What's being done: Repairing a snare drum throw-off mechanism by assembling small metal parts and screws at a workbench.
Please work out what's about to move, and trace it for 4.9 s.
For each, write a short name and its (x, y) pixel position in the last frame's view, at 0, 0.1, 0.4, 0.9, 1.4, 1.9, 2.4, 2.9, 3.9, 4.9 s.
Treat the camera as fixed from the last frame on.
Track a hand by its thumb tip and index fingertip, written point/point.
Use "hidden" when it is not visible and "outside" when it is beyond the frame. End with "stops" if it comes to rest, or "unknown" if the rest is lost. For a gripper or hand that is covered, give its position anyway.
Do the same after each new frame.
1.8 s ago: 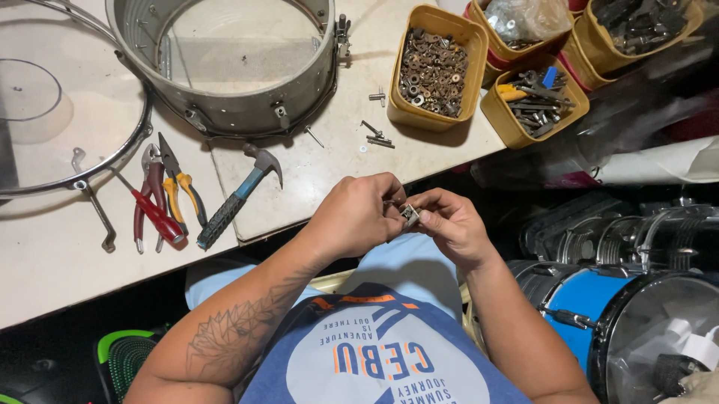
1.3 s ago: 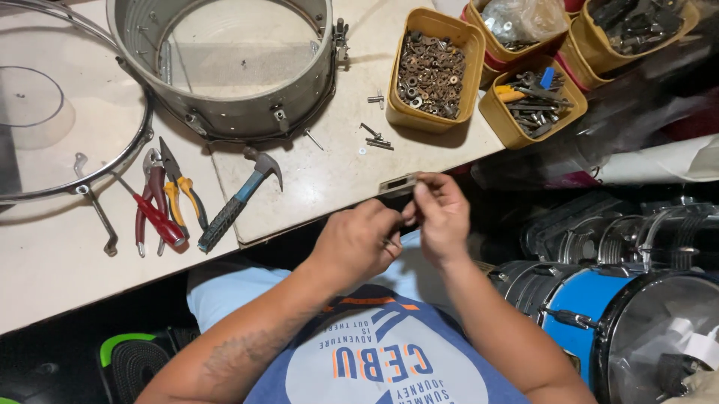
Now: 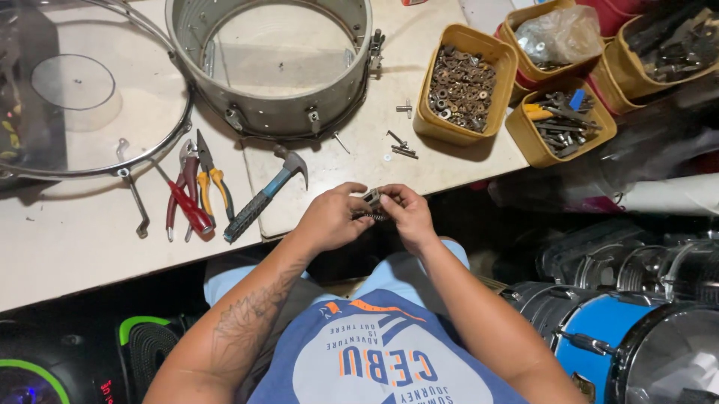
rectangular metal lug casing: (374, 199) (375, 198) (372, 194) (365, 187) stops
small coil spring: (373, 214) (373, 213) (373, 211) (365, 205) (363, 206) (383, 231) (398, 250) (415, 291) (415, 315) (433, 305)
thin metal screws: hidden hidden hidden hidden hidden (350, 255) (368, 283) (382, 328) (379, 355) (369, 345)
left hand: (370, 221)/(370, 213) (372, 220)/(373, 212) (369, 216)/(370, 207) (360, 211)/(359, 203) (360, 213)/(361, 202) (375, 238)/(379, 227) (386, 252)/(388, 246) (400, 296)/(389, 292) (407, 323)/(382, 315) (397, 313)/(373, 307)
right hand: (383, 198)/(382, 189) (384, 197)/(383, 188) (381, 193)/(380, 186) (410, 203)/(412, 198) (409, 210)/(410, 203) (384, 236)/(381, 227) (392, 252)/(391, 249) (411, 300)/(418, 294) (414, 324)/(444, 313) (426, 316)/(442, 308)

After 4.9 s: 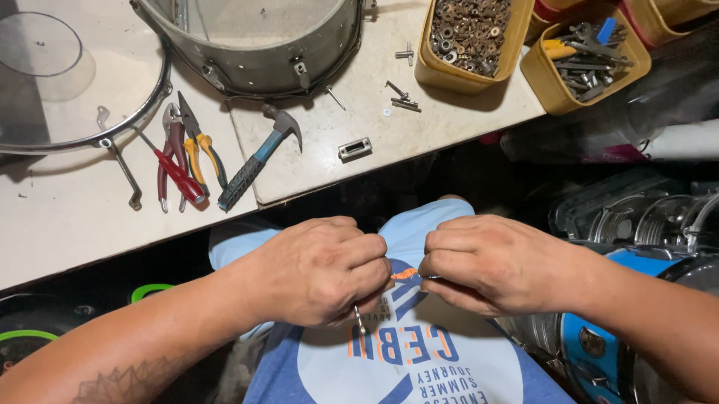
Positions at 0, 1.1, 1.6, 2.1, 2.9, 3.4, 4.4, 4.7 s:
small coil spring: (428, 276) (403, 228) (395, 246) (398, 278) (385, 235) (371, 208) (369, 200) (376, 204)
thin metal screws: (359, 320) (359, 236) (367, 259) (365, 280) hidden hidden hidden hidden
left hand: (388, 286)/(364, 279) (386, 229)/(387, 227) (393, 250)/(383, 254) (395, 276)/(374, 282) (370, 236)/(374, 221) (360, 212)/(363, 204) (346, 196)/(349, 185) (363, 207)/(366, 196)
right hand: (420, 288)/(439, 278) (397, 232)/(400, 220) (394, 252)/(403, 244) (404, 286)/(398, 278) (391, 240)/(401, 232) (371, 214)/(369, 205) (380, 203)/(378, 192) (375, 209)/(373, 196)

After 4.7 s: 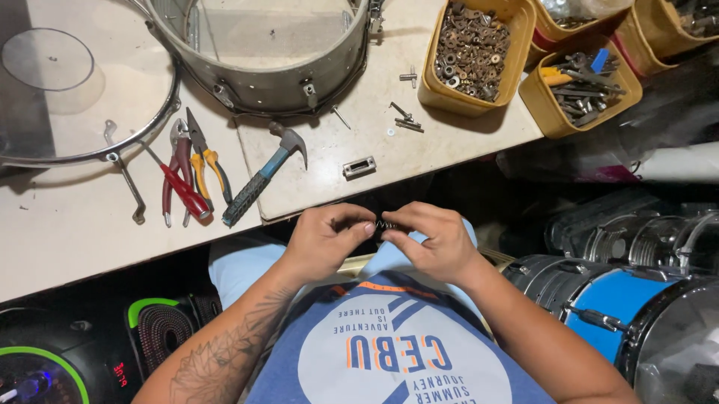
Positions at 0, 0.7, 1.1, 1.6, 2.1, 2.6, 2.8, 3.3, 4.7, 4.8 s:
small coil spring: (384, 224) (390, 236) (390, 244) (389, 229) (385, 230) (387, 230) (386, 226) (383, 219) stops
left hand: (371, 227)/(374, 216) (383, 241)/(388, 230) (395, 255)/(397, 240) (392, 243)/(394, 225) (356, 234)/(365, 208) (384, 231)/(385, 222) (383, 229)/(382, 216) (359, 235)/(359, 200) (384, 221)/(378, 216) (383, 224)/(380, 212)
right hand: (384, 230)/(382, 217) (395, 241)/(394, 238) (401, 246)/(389, 238) (398, 232)/(391, 222) (395, 233)/(395, 221) (389, 237)/(390, 230) (385, 229)/(387, 227) (393, 221)/(394, 217) (390, 224)/(390, 227) (393, 223)/(396, 218)

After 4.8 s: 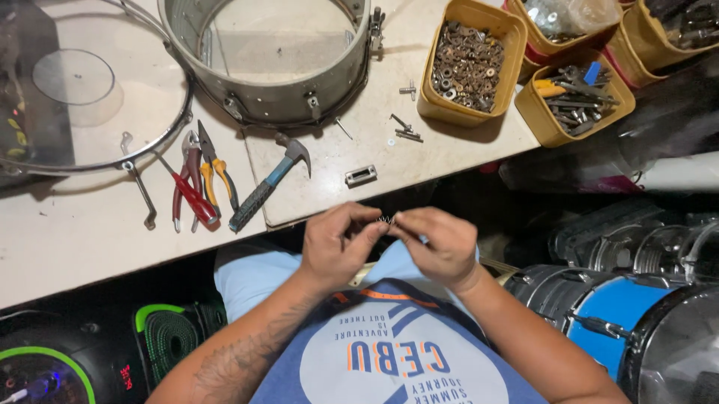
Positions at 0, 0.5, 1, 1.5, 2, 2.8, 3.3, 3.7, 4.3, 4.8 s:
rectangular metal lug casing: (361, 176) (361, 176) (361, 176) (351, 172) (352, 172) (365, 197) (380, 213) (384, 220) (379, 223) (385, 210)
small coil spring: (386, 220) (382, 223) (347, 231) (310, 217) (309, 207) (346, 194) (367, 202) (363, 196) (343, 209) hidden
left hand: (382, 225)/(379, 215) (372, 233)/(374, 204) (349, 237)/(353, 226) (318, 221)/(323, 199) (315, 210)/(318, 198) (342, 191)/(355, 172) (371, 206)/(380, 192) (368, 208)/(372, 188) (348, 218)/(348, 202) (334, 219)/(342, 218)
right hand: (391, 224)/(394, 219) (392, 226)/(392, 215) (373, 218)/(372, 201) (363, 189)/(361, 154) (359, 183)/(359, 169) (373, 201)/(364, 193) (384, 214)/(377, 193) (386, 222)/(381, 194) (388, 223)/(384, 206) (393, 211)/(388, 197)

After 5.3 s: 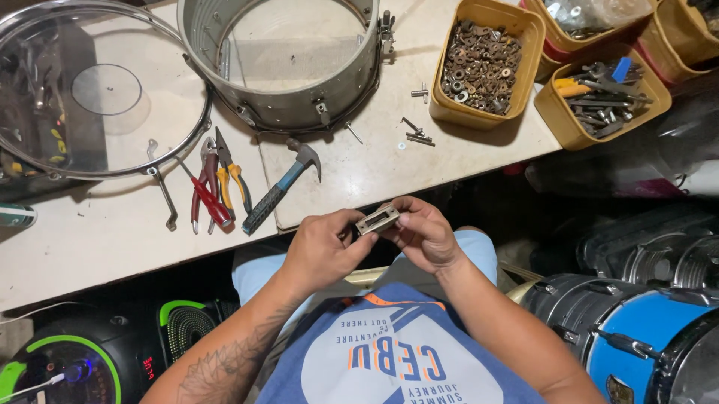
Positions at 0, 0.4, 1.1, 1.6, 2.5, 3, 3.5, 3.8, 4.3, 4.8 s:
rectangular metal lug casing: (377, 220) (377, 220) (400, 202) (428, 204) (469, 217) (495, 226) (544, 253) (561, 266) (552, 263) (480, 214)
thin metal screws: hidden hidden (344, 172) (359, 174) (386, 178) (449, 177) (559, 153) hidden hidden hidden
left hand: (372, 237)/(365, 222) (372, 237)/(364, 223) (340, 186)/(343, 180) (304, 170)/(306, 165) (381, 188)/(380, 175) (447, 187)/(449, 176) (552, 160)/(556, 151) (603, 143)/(622, 119) (435, 99)/(453, 96) (356, 147)/(354, 147)
right hand: (398, 217)/(392, 203) (400, 214)/(391, 207) (419, 193)/(418, 191) (448, 198)/(445, 197) (490, 212)/(487, 211) (518, 222)/(514, 221) (569, 253)/(563, 251) (587, 269)/(581, 267) (575, 264)/(571, 261) (507, 210)/(503, 203)

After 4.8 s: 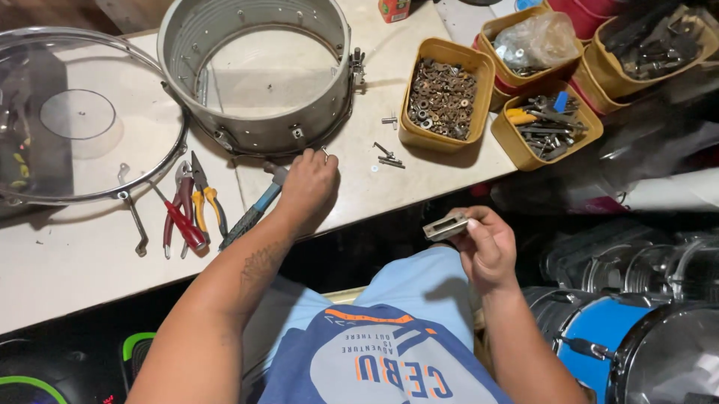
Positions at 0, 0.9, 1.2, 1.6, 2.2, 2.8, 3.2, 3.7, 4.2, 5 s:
rectangular metal lug casing: (446, 228) (430, 262) (433, 282) (446, 283) (440, 271) (435, 261) (431, 259) (432, 251) (421, 251) (432, 244)
small coil spring: (322, 151) (349, 217) hidden hidden hidden hidden hidden hidden hidden hidden
left hand: (329, 168)/(328, 168) (378, 224)/(390, 207) (418, 274)/(433, 262) (438, 288)/(448, 286) (435, 281)/(442, 279) (419, 273)/(436, 261) (412, 255)/(430, 257) (413, 272)/(432, 250) (402, 269)/(420, 249) (420, 261)/(430, 250)
right hand: (470, 223)/(466, 217) (461, 262)/(459, 252) (465, 279)/(463, 272) (467, 283)/(465, 277) (457, 270)/(455, 266) (445, 264)/(447, 258) (443, 271)/(445, 263) (452, 256)/(452, 251) (442, 249)/(436, 246) (457, 242)/(448, 234)

